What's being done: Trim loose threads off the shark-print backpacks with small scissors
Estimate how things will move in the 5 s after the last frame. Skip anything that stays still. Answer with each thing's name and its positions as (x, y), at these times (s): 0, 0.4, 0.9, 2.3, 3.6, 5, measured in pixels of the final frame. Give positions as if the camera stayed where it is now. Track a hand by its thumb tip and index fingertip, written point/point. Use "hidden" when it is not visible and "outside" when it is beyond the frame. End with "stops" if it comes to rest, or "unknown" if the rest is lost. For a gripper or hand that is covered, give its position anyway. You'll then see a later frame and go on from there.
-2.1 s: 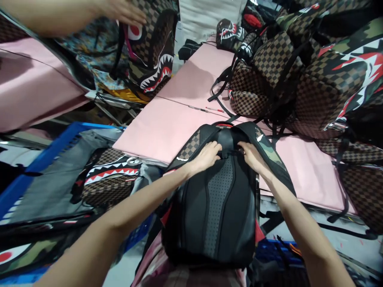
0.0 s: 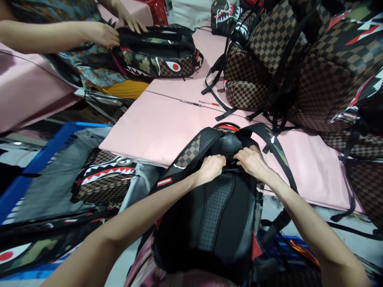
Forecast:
small black thread snips: (235, 162) (233, 162) (233, 165) (230, 172) (233, 169) (239, 165)
left hand: (221, 163)/(224, 166) (221, 163)/(224, 166) (223, 165)/(223, 166) (213, 182)/(216, 183) (220, 164)/(219, 167) (227, 171)/(229, 168)
right hand: (238, 162)/(236, 161) (234, 162)/(234, 162) (239, 163)/(238, 163) (228, 174)/(226, 174) (229, 171)/(229, 172) (241, 165)/(238, 162)

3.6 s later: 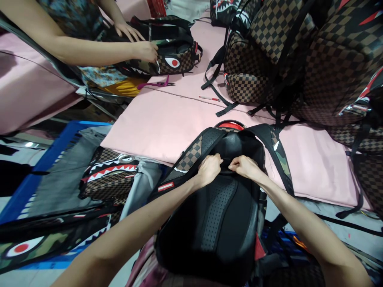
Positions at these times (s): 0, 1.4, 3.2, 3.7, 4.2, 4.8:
checkered camo shark-print backpack: (214, 203) (216, 201) (252, 168) (270, 263) (233, 266) (229, 262)
small black thread snips: (234, 166) (241, 161) (316, 114) (314, 120) (310, 140) (262, 130)
left hand: (220, 160)/(220, 164) (227, 167)/(230, 164) unknown
right hand: (230, 167)/(230, 169) (242, 162)/(239, 158) (304, 112)/(295, 124) (291, 137)/(300, 147) (268, 159)/(279, 167) (250, 131)/(251, 138)

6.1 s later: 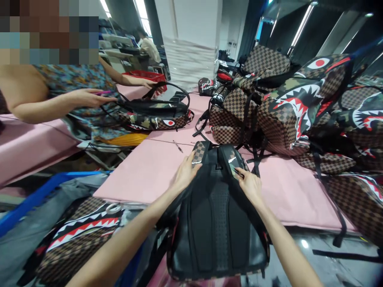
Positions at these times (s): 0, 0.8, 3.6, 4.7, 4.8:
checkered camo shark-print backpack: (217, 211) (217, 190) (213, 211) (212, 206) (214, 204)
small black thread snips: (239, 173) hidden outside (285, 266) (283, 267)
left hand: (200, 163)/(195, 151) (189, 142)/(192, 143) unknown
right hand: (236, 175)/(237, 168) (243, 144)/(238, 147) outside/(287, 286) (278, 254)/(276, 246) (277, 250)/(274, 241)

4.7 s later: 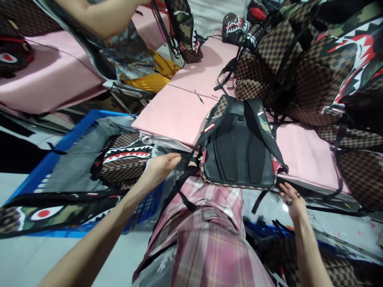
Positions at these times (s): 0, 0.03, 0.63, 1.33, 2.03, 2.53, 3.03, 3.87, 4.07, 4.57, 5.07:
checkered camo shark-print backpack: (239, 143) (238, 145) (239, 144) (237, 144) (232, 142) (227, 143) (226, 141) (227, 141) (230, 142) (233, 141) (233, 141)
small black thread snips: (286, 198) (284, 198) (296, 199) hidden hidden hidden hidden (232, 182) (223, 194) (228, 183) (220, 186)
left hand: (185, 161)/(188, 160) (185, 161)/(188, 160) (213, 183)/(215, 178) (208, 178)/(213, 177) (212, 174)/(209, 177) (211, 174)/(210, 176) (211, 174)/(210, 176) (209, 176)/(208, 177) (196, 174)/(198, 174) (205, 184)/(208, 182) (205, 185)/(209, 184)
right hand: (283, 189)/(281, 186) (283, 187)/(280, 183) (287, 189)/(284, 185) (232, 187)/(231, 180) (227, 187)/(221, 181) (223, 186)/(219, 179) (223, 183)/(217, 178) (228, 185)/(227, 178) (227, 187)/(222, 178) (226, 189)/(229, 181) (222, 188)/(222, 187)

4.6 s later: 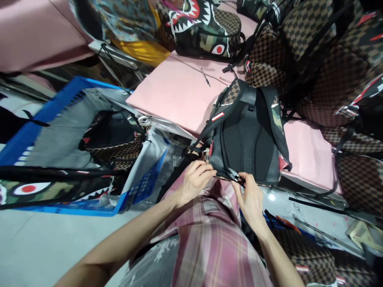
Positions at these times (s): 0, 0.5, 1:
small black thread snips: (236, 177) (228, 179) (237, 182)
right hand: (234, 183)/(237, 175) (230, 181)/(229, 180) (237, 183)/(235, 180)

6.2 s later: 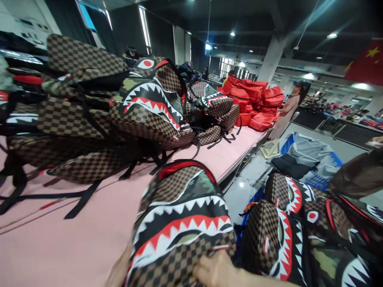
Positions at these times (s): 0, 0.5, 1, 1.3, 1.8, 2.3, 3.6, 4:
checkered camo shark-print backpack: (183, 227) outside outside outside outside outside outside outside
small black thread snips: hidden hidden (193, 229) (209, 233) (215, 252) (214, 264) outside outside
right hand: (198, 278)/(197, 271) outside (190, 233)/(188, 230) (204, 240)/(204, 230) (213, 261)/(212, 243) (217, 275)/(215, 265) outside outside

